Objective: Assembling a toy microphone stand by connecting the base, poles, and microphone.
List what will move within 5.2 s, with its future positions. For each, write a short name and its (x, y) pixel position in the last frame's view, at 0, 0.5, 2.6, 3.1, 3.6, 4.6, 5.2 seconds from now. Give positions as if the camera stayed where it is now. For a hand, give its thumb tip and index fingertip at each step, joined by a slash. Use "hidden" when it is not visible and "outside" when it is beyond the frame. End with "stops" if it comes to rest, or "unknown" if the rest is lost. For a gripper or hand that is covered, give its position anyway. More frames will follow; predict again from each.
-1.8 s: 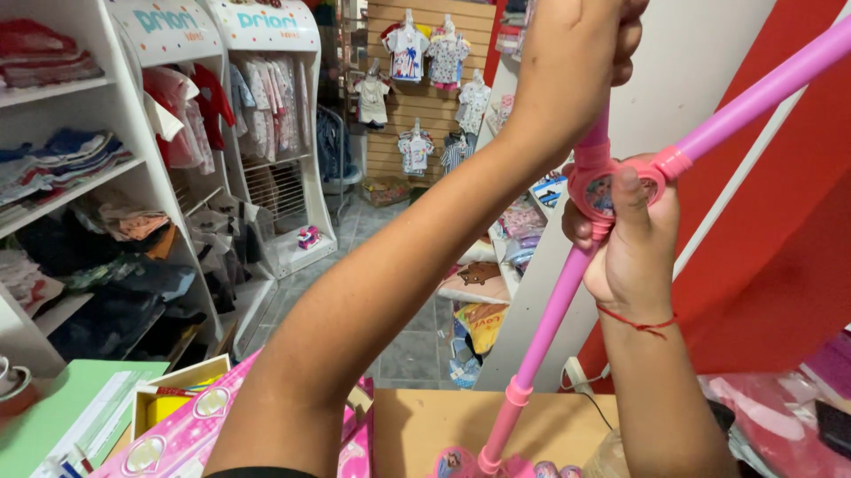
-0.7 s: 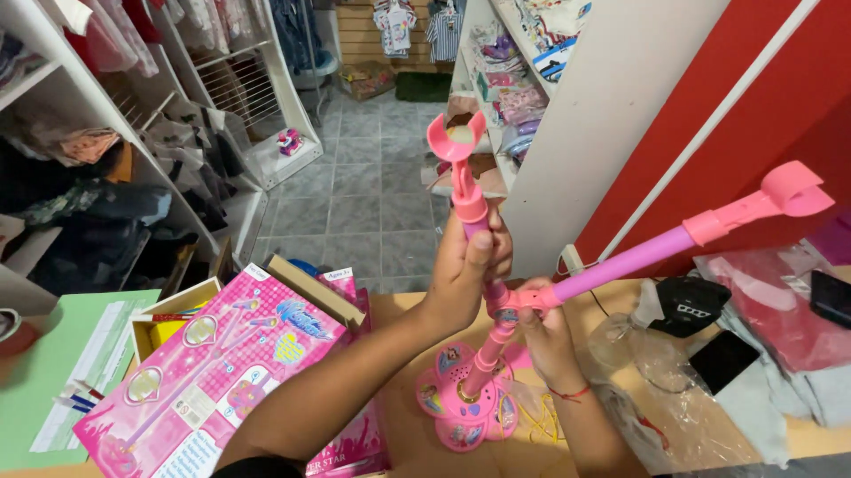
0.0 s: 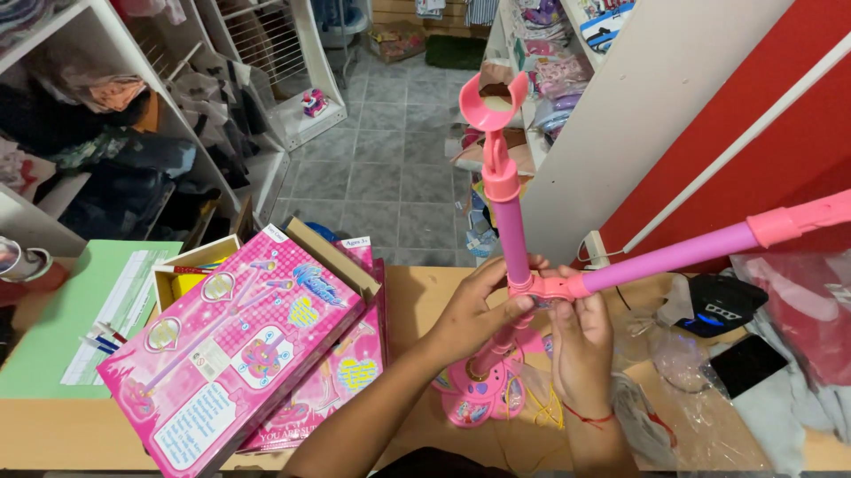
left hand: (532, 296)/(542, 267) (518, 309)/(531, 295) (479, 328)/(478, 301) (501, 327)/(503, 311) (423, 281)/(404, 240) (433, 176)/(417, 135) (457, 180)/(431, 137)
right hand: (564, 305)/(565, 270) (488, 282)/(515, 230) unknown

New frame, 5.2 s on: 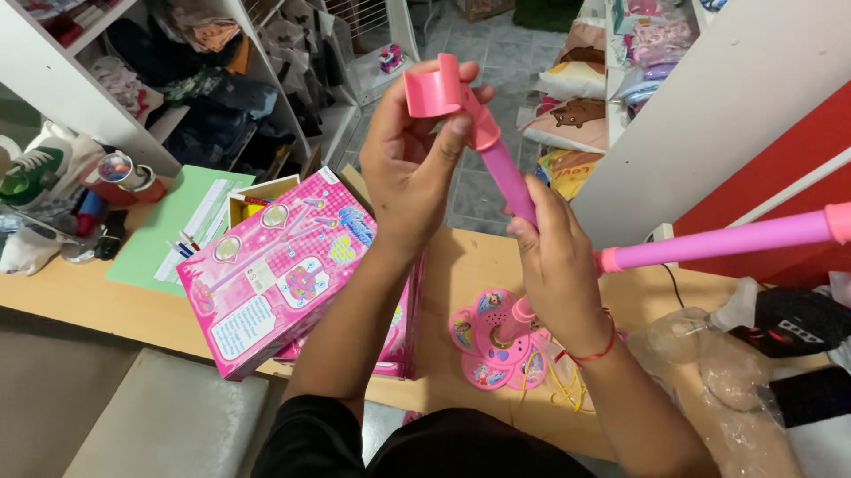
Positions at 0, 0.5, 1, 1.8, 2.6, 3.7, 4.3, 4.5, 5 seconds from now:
pink toy microphone stand: (574, 263) (572, 260) (568, 258) (555, 254) (556, 264) (566, 264) (543, 291) stops
left hand: (466, 118)/(448, 72) (468, 82)/(482, 55) (459, 89)/(471, 59) (522, 209)/(541, 177) (530, 231)/(543, 235) (546, 260)/(540, 222) (523, 288)/(517, 262) (523, 291)/(517, 265) (522, 279)/(520, 260)
right hand: (519, 219)/(523, 179) (524, 219)/(530, 178) (520, 219)/(522, 178) (563, 292)/(577, 269) outside (594, 264)/(608, 242) (564, 289)/(574, 272) (563, 293)/(574, 276) (587, 287)/(572, 274)

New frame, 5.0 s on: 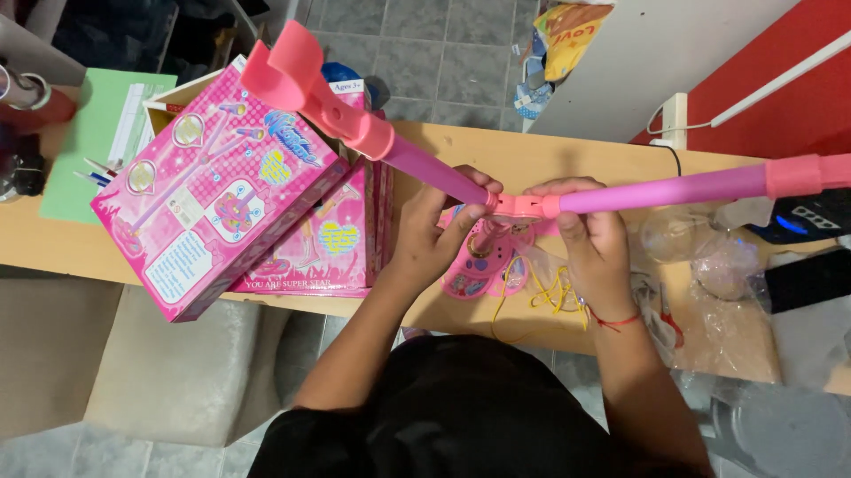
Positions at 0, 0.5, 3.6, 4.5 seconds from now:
purple toy microphone with yellow cord: (587, 275) (587, 275) hidden (550, 264)
left hand: (486, 203)/(483, 178) (498, 209)/(499, 172) (442, 319)/(449, 298) (501, 263)/(516, 268)
right hand: (568, 212)/(552, 191) (553, 228)/(560, 175) (810, 392)/(829, 376) (518, 285)/(521, 269)

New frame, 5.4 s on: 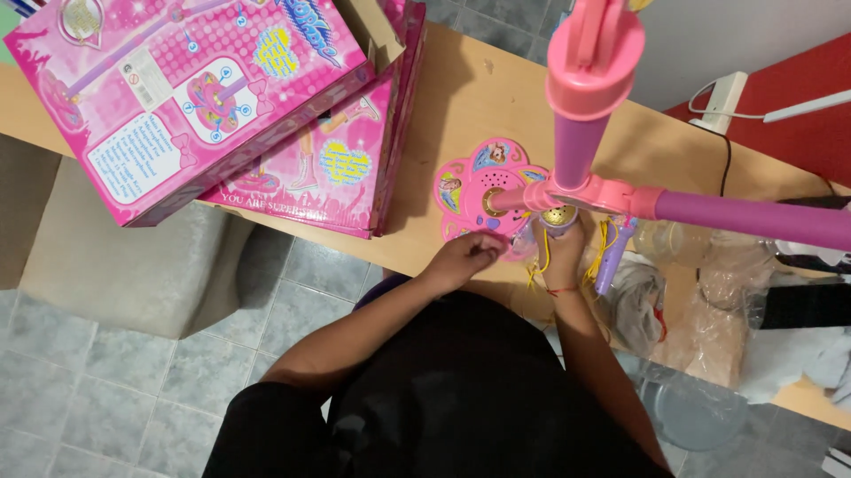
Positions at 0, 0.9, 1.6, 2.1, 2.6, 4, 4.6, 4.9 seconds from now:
purple toy microphone with yellow cord: (558, 220) (543, 228) (631, 268) (630, 279) (659, 292) (803, 324) (646, 311) (638, 315)
left hand: (503, 255)/(509, 248) (503, 254)/(515, 220) (477, 259)/(488, 238) (490, 251)/(496, 233) (489, 252)/(497, 232) (484, 259)/(508, 227) (523, 231)/(522, 222) (529, 229)/(515, 235)
right hand: (533, 215)/(552, 198) (520, 221)/(540, 210) (569, 258)/(591, 252) (603, 302)/(590, 268) (632, 306)/(621, 290) (800, 328)/(790, 311) (624, 333)/(631, 319) (616, 334)/(616, 324)

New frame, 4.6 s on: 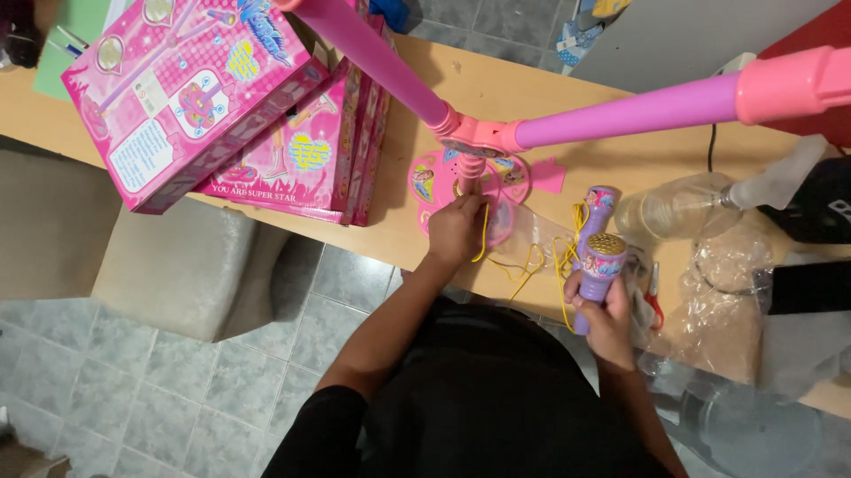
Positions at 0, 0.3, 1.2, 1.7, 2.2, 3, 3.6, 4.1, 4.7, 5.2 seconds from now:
purple toy microphone with yellow cord: (597, 276) (591, 282) (538, 275) (521, 271) (508, 256) (453, 220) (408, 243) (414, 238) stops
left hand: (486, 212)/(485, 203) (487, 207)/(475, 214) (449, 223)/(450, 207) (438, 208)/(442, 202) (441, 219)/(439, 203) (462, 248)/(467, 225) (415, 261)/(423, 235) (416, 258)/(422, 236) stops
right hand: (575, 300)/(583, 286) (569, 302)/(572, 293) (535, 301)/(537, 280) (520, 296)/(524, 274) (498, 281)/(507, 260) (478, 231)/(483, 211) (493, 186)/(500, 162) (495, 202)/(493, 194) (481, 180)/(479, 183) (472, 190)/(487, 177)

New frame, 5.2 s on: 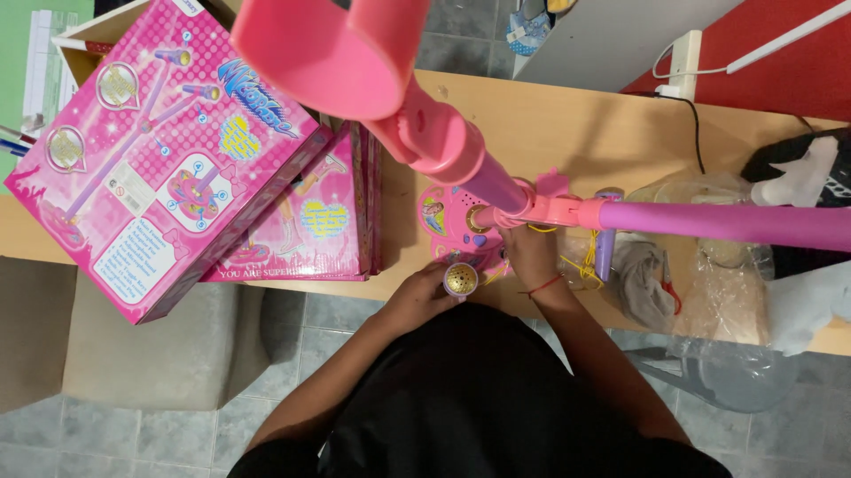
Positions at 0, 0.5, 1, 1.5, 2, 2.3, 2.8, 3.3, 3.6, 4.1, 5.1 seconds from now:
purple toy microphone with yellow cord: (460, 281) (442, 270) (309, 349) (429, 331) (505, 475) outside (509, 470) (573, 296) (679, 286) (801, 230) (719, 345)
left hand: (465, 300)/(461, 276) (461, 303)/(461, 283) (299, 404)/(370, 378) (415, 373)/(430, 331) (490, 455)/(540, 450) (498, 467)/(550, 472) (515, 456)/(560, 470) (569, 335)/(574, 291) (591, 347)/(598, 295) (514, 310)/(506, 277) (485, 236)/(464, 223)
right hand: (495, 220)/(508, 204) (505, 245)/(506, 225) (474, 259)/(468, 248) (478, 232)/(475, 243) (472, 235)/(472, 248) (463, 253)/(468, 240) (463, 248)/(469, 241) (566, 328)/(556, 284) (713, 295)/(666, 274) (825, 215)/(781, 212) (688, 358)/(682, 343)

